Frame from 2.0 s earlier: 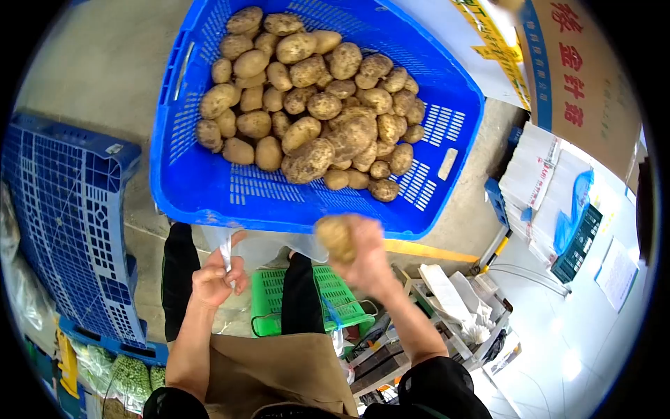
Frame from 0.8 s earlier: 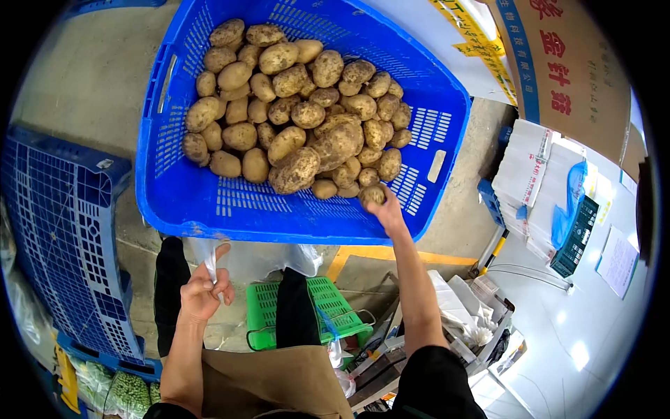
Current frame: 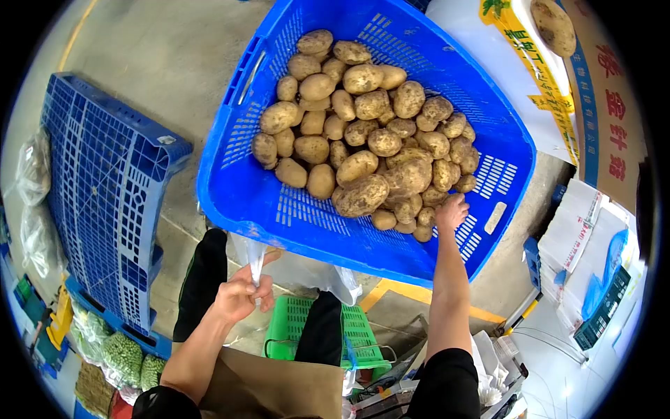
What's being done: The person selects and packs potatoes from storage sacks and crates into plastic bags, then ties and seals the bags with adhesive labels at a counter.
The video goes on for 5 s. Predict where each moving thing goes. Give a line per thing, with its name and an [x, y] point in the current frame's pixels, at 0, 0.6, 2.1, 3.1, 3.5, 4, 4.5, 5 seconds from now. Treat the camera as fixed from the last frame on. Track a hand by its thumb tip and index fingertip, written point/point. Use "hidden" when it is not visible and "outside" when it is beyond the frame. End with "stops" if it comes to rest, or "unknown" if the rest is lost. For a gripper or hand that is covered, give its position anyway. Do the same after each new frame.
clear plastic bag: [296, 272] [296, 273] [271, 263] [285, 265] [287, 263] [273, 262] [276, 264] [284, 261]
round potato: [444, 205] [287, 279] hidden hidden hidden hidden hidden hidden
oblong yellow potato: [357, 168] [357, 168] [334, 181] hidden hidden hidden hidden hidden
left hand: [249, 290]/[276, 257] [250, 284]/[276, 251] [236, 275]/[263, 244] [242, 276]/[265, 247] [247, 278]/[272, 249] [248, 278]/[271, 246] [235, 268]/[256, 245] [241, 262]/[261, 245]
right hand: [442, 206]/[463, 195] [375, 229]/[398, 185] [337, 198]/[357, 169] [297, 272]/[301, 267] [296, 265]/[304, 253] [293, 314]/[300, 285] [403, 115]/[423, 94] [393, 95]/[429, 94]

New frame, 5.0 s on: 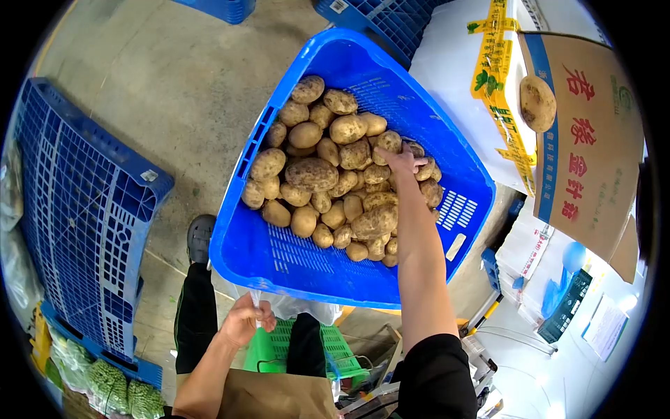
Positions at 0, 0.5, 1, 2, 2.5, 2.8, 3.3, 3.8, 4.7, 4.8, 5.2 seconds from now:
clear plastic bag: [293, 308] [296, 309] [301, 310] [298, 310] [295, 305] [296, 308] [298, 307] [288, 305] [305, 304] stops
pair of muddy potatoes: [398, 147] [396, 164] [380, 294] hidden hidden hidden hidden hidden hidden hidden hidden
speckled oval potato: [349, 129] [349, 129] [349, 129] [349, 129] [345, 137] [350, 283] hidden hidden hidden hidden hidden
large long muddy potato: [375, 223] [375, 223] [375, 223] [375, 223] [375, 223] [375, 223] [375, 223] [375, 223] [377, 217] [370, 215] [391, 145]
left hand: [258, 313]/[269, 295] [261, 315]/[268, 299] [259, 312]/[268, 297] [263, 313]/[267, 311] [262, 309]/[267, 308] [263, 309]/[267, 298] [259, 308]/[264, 303] [257, 303]/[260, 307] [266, 299]/[271, 289] stops
right hand: [376, 149]/[406, 145] [376, 164]/[400, 158] [391, 291]/[369, 275] [357, 144]/[380, 130] [339, 146]/[365, 125] [350, 303]/[359, 262] [339, 209]/[347, 194] [305, 164]/[319, 139] [375, 212]/[403, 215] [384, 213]/[392, 219] [295, 217]/[295, 192]

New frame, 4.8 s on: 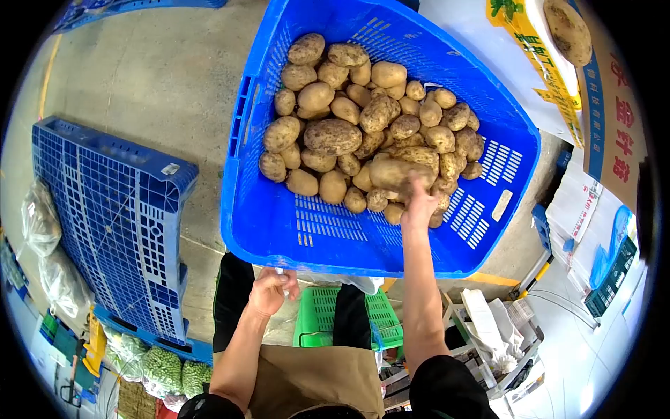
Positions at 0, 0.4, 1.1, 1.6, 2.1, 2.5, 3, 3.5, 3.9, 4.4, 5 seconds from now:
clear plastic bag: [330, 281] [325, 280] [324, 283] [301, 278] [326, 283] [322, 284] [311, 283] [322, 283] [316, 281] [311, 282] [312, 284]
large long muddy potato: [401, 174] [413, 92] stops
tan oval potato: [318, 159] [318, 159] [319, 168] [321, 293] hidden hidden hidden hidden hidden hidden hidden
smooth tan potato: hidden [407, 178] [407, 178] [407, 178] [407, 178] [405, 177] [360, 296] hidden hidden hidden hidden
smooth oblong potato: hidden hidden hidden hidden [366, 176] [366, 176] [366, 176] [366, 176] [365, 173] [369, 174] [396, 228]
right hand: [413, 171]/[426, 177] [319, 184]/[316, 158] [322, 178]/[329, 155] [328, 309]/[338, 285] [403, 184]/[420, 171] [397, 182]/[420, 170] [372, 312]/[374, 283] [357, 183]/[382, 185] [352, 182]/[374, 185] [355, 180]/[379, 183] [403, 254]/[401, 227]

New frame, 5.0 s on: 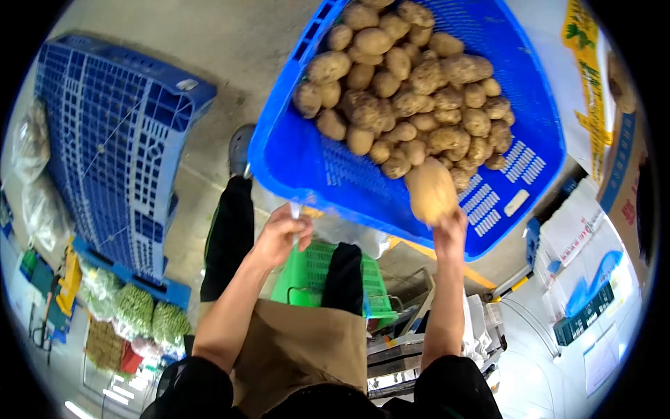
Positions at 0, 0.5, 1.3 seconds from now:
clear plastic bag: [340, 230] [334, 233] [404, 411]
smooth oblong potato: [431, 192] [330, 217] hidden
left hand: [301, 223]/[305, 217] [303, 238]/[313, 219] outside
right hand: [442, 218]/[437, 192] [380, 239]/[406, 237] outside

